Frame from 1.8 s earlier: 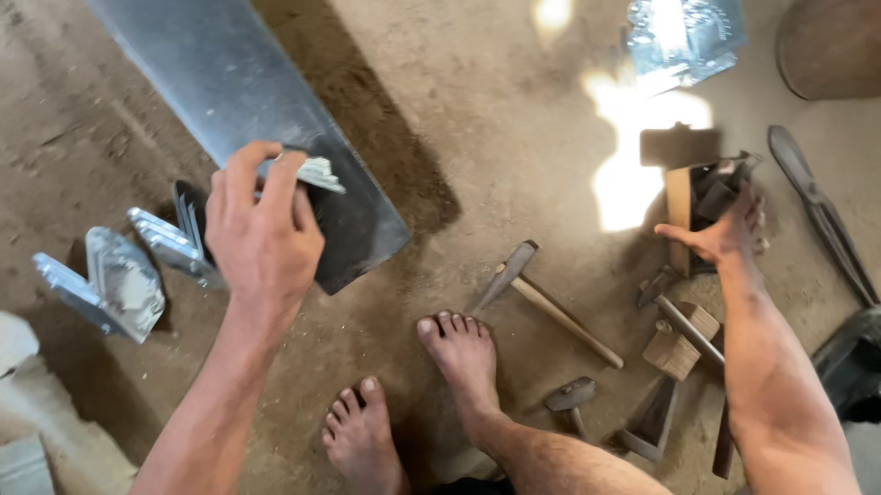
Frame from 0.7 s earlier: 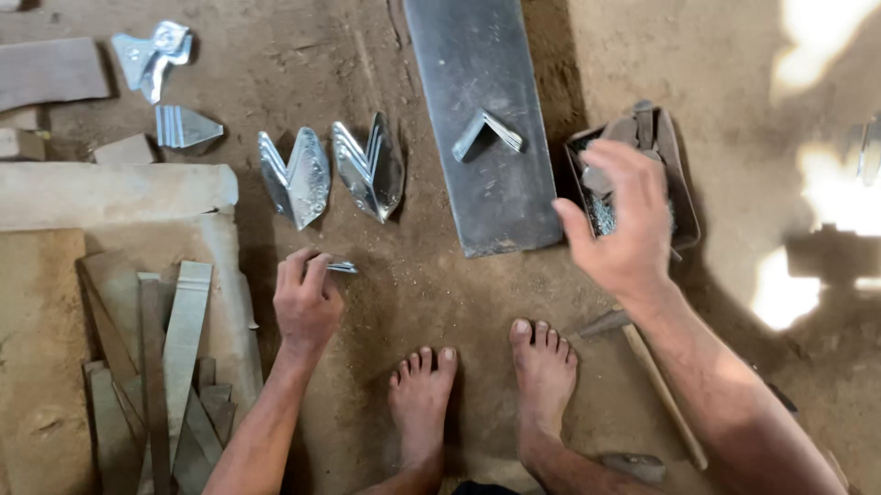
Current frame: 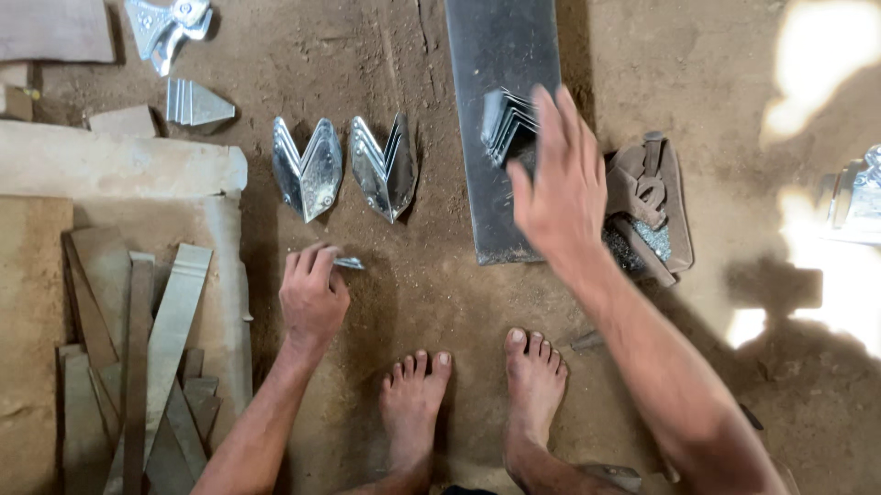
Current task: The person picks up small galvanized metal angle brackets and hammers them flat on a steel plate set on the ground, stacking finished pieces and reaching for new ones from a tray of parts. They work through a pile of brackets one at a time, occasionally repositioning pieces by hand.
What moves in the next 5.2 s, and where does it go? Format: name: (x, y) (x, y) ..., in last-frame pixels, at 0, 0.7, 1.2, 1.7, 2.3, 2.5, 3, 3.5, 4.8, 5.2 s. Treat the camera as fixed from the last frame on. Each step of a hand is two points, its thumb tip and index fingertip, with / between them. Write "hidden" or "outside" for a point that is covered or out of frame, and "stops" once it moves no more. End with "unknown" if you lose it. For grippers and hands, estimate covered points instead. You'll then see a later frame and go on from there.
larger stack of galvanized angle brackets: (509, 124) (509, 124) (509, 124) (509, 124) (509, 124) (487, 150) (493, 139) (482, 141) (461, 128) (437, 211)
small stack of galvanized angle brackets: (343, 261) (558, 270) (515, 251) (445, 259) (348, 274) (348, 274) (348, 274) (348, 274) hidden hidden
galvanized angle bracket: hidden (417, 110) (417, 110) (417, 110) (417, 110) (410, 126) (396, 60) hidden hidden hidden
left hand: (333, 259)/(340, 236) (535, 270)/(542, 235) (490, 254)/(497, 223) (427, 263)/(433, 239) (338, 251)/(344, 214) (403, 129)/(394, 94) (389, 47)/(381, 59) (456, 132)/(450, 113) (445, 137)/(412, 78) (443, 153)/(408, 92)
right hand: (516, 156)/(539, 81) (556, 261)/(565, 228) (520, 256)/(530, 231) (479, 296)/(499, 246) (473, 181)/(456, 107) (474, 152)/(402, 119) (474, 118)/(442, 96) (464, 158)/(467, 87) (464, 173)/(496, 110) (483, 228)/(526, 180)

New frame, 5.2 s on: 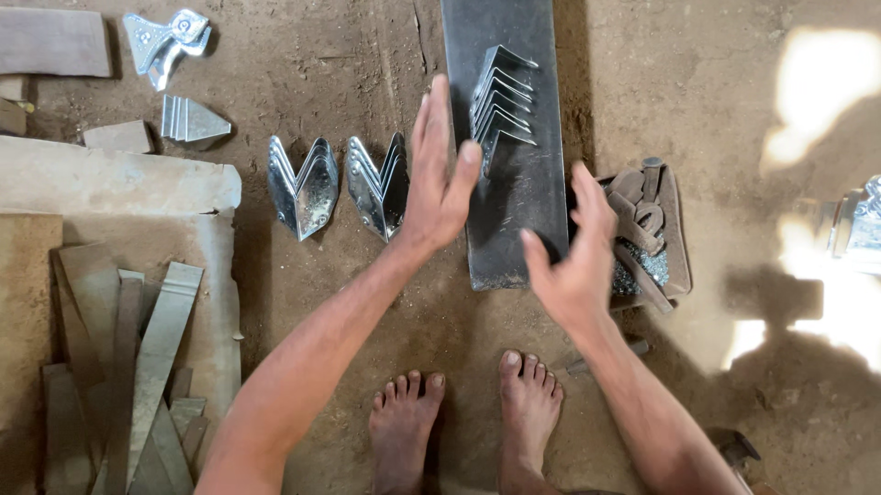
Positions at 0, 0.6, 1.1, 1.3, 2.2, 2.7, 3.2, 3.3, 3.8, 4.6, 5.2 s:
wooden-handled cross-peen hammer: (606, 363) (614, 430) (537, 405) (537, 405) (537, 405) (537, 405) (537, 405) (537, 405) (537, 405) (592, 372) (589, 403)
small stack of galvanized angle brackets: hidden (358, 364) (353, 343) stops
galvanized angle bracket: hidden hidden hidden hidden (486, 273) (488, 284) (495, 281) (495, 282) (512, 285) (507, 294) (505, 296)
handful of small rivets: hidden hidden hidden hidden hidden (622, 335) (596, 342) hidden hidden hidden hidden
left hand: (485, 130)/(439, 54) (359, 348)/(346, 311) (326, 343)/(312, 297) (426, 310)/(409, 288) (477, 265)/(470, 263) (492, 269)/(492, 261) (488, 268)/(495, 254) (491, 264)/(496, 256) (511, 270)/(511, 261) (492, 281)/(511, 266) (495, 286)/(508, 269)
right hand: (525, 228)/(585, 168) (605, 447)/(629, 437) (609, 404)/(620, 387) (620, 325)/(629, 305) (578, 326)/(581, 291) (621, 310)/(614, 308) (604, 328)/(599, 318) (586, 332)/(583, 322) (544, 343)/(553, 332) (592, 417)/(608, 436) (580, 425)/(592, 417)

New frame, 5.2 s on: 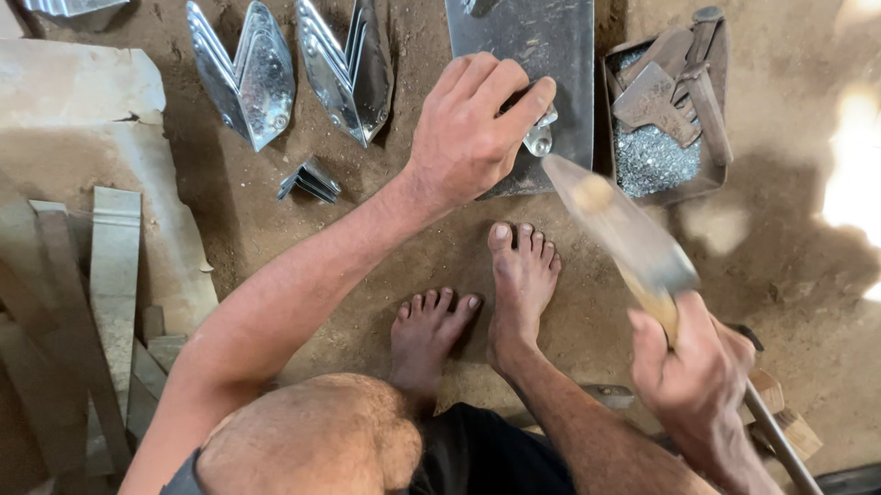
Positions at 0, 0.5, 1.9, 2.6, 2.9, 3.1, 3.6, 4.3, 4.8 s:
wooden-handled cross-peen hammer: (647, 275) (681, 320) (584, 302) (584, 302) (584, 302) (584, 302) (587, 301) (654, 243) (618, 230)
galvanized angle bracket: (540, 131) (534, 122) (513, 126) (522, 102) (522, 83) (529, 94) (541, 122) (543, 125) (532, 126)
handful of small rivets: hidden hidden (601, 290) (602, 165) hidden hidden hidden hidden hidden
left hand: (524, 117)/(547, 82) (520, 107)/(543, 70) (505, 109)/(516, 81) (516, 80)/(521, 57) (517, 59)/(515, 39) (524, 68)/(520, 50) (532, 99)/(542, 73) (526, 109)/(545, 76) (521, 109)/(540, 82)
right hand: (635, 303)/(649, 293) (623, 326)/(640, 315) (598, 264)/(597, 266) (567, 160)/(553, 152) (543, 145)/(529, 134) (568, 160)/(558, 134) (581, 335)/(591, 335) (638, 269)/(661, 282) (612, 269)/(644, 285)

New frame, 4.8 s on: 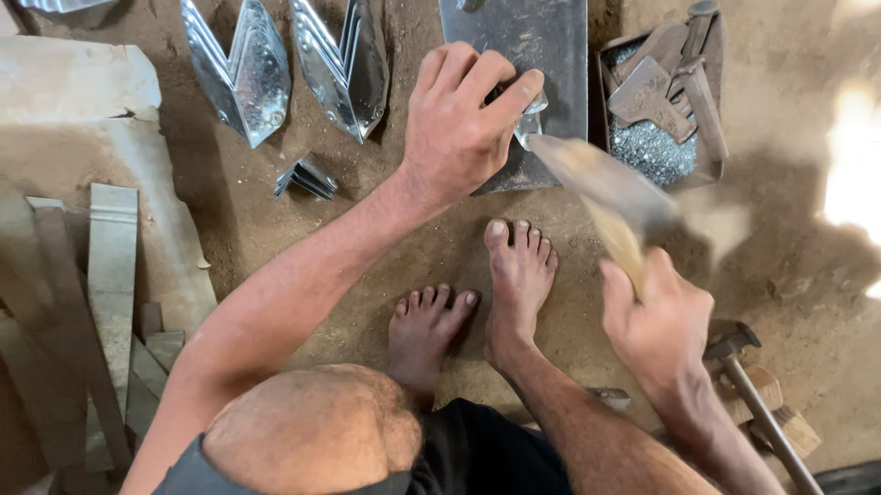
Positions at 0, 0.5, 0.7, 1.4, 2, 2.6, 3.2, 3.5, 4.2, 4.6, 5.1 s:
wooden-handled cross-peen hammer: (617, 227) (760, 380) (595, 231) (570, 302) (570, 302) (570, 302) (570, 302) (570, 302) (564, 293) (624, 254) (641, 271)
galvanized angle bracket: (529, 121) (527, 113) (522, 115) (474, 159) (434, 196) stops
galvanized angle bracket: hidden hidden hidden hidden hidden outside outside (505, 47) (515, 114) (516, 125) (518, 124)
handful of small rivets: hidden hidden hidden hidden (605, 252) (588, 240) (590, 232) (602, 154) hidden hidden hidden
left hand: (518, 104)/(536, 75) (512, 93)/(534, 65) (512, 94)/(532, 65) (471, 151)/(455, 117) (491, 7)/(471, 7) (537, 5)/outside (522, 19)/(502, 7) (476, 91)/(481, 48) (516, 90)/(514, 72) (512, 111)/(519, 79) (506, 113)/(523, 80)
right hand: (611, 267)/(644, 282) (637, 365)/(641, 351) (582, 264)/(603, 278) (592, 263)/(586, 271) (586, 253)/(585, 248) (565, 243)/(565, 232) (561, 233)/(563, 225) (558, 161)/(565, 155) (558, 309)/(575, 304) (617, 304)/(636, 313) (620, 276)/(630, 252)

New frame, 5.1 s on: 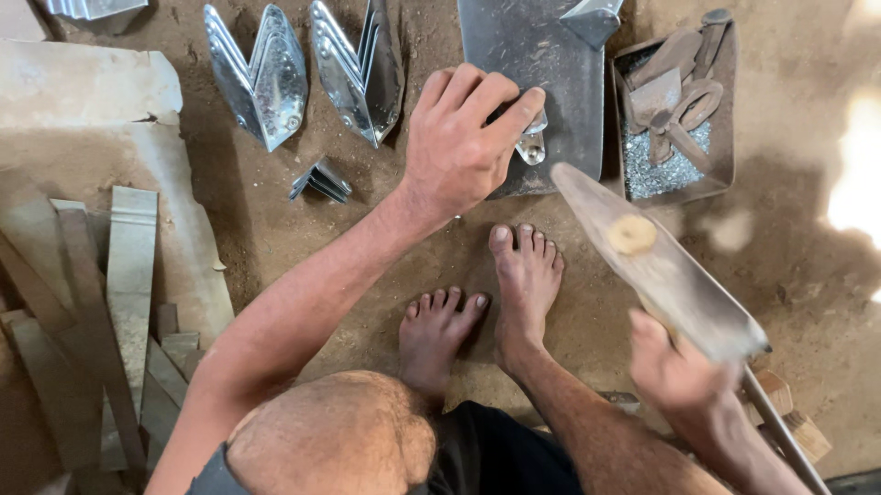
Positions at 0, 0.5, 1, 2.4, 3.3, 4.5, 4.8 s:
wooden-handled cross-peen hammer: (658, 289) (603, 229) (726, 332) (581, 311) (569, 298) (615, 223) (663, 270)
galvanized angle bracket: (531, 138) (525, 138) (527, 120) (521, 119) (553, 137) (552, 137) (545, 144)
left hand: (519, 126)/(537, 94) (508, 120)/(533, 96) (514, 104)/(535, 73) (519, 99)/(526, 75) (555, 115)/(557, 95) (536, 123)/(559, 97) (539, 127)/(554, 98)
right hand: (635, 293)/(645, 268) (609, 279)/(634, 289) (583, 276)/(604, 267) (586, 209)/(579, 194) (564, 320)/(581, 305) (624, 273)/(646, 281) (629, 286)/(642, 274)

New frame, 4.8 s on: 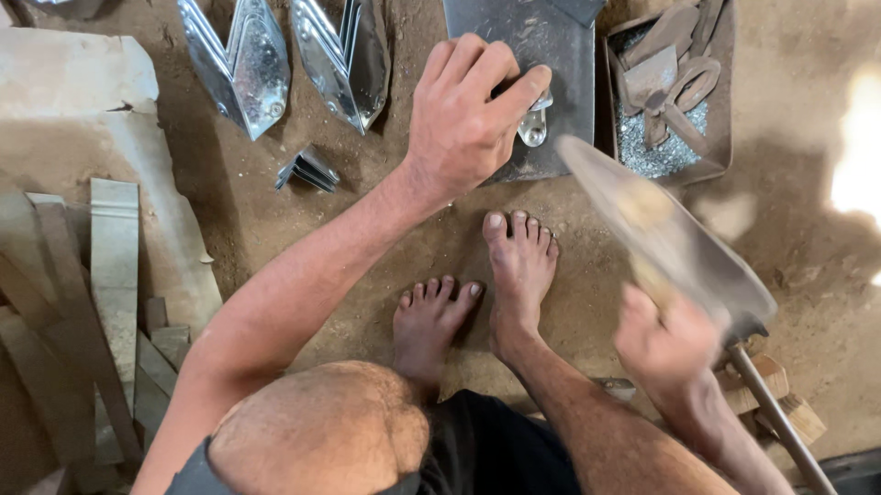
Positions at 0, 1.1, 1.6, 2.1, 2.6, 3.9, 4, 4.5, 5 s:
wooden-handled cross-peen hammer: (658, 254) (572, 297) (572, 297) (572, 297) (572, 297) (631, 207) (640, 219) (604, 180) (752, 296)
galvanized angle bracket: (533, 121) (456, 109) (420, 195) (425, 161) hidden hidden hidden hidden hidden
galvanized angle bracket: (580, 8) (580, 8) (580, 8) (580, 8) outside (525, 101) (526, 105) (521, 102) (526, 90)
left hand: (527, 103)/(542, 71) (474, 125)/(479, 123) (420, 202)/(431, 163) (407, 166)/(421, 132) (537, 8)/outside (524, 81)/(528, 52) (514, 89)/(530, 53) (509, 87)/(528, 49) (519, 76)/(536, 34)
right hand: (622, 271)/(637, 259) (614, 273)/(604, 264) (591, 269)/(591, 265) (581, 263)/(582, 255) (523, 136)/(530, 119) (632, 267)/(647, 286) (631, 259)/(646, 253) (612, 239)/(641, 256) (625, 276)/(633, 264)

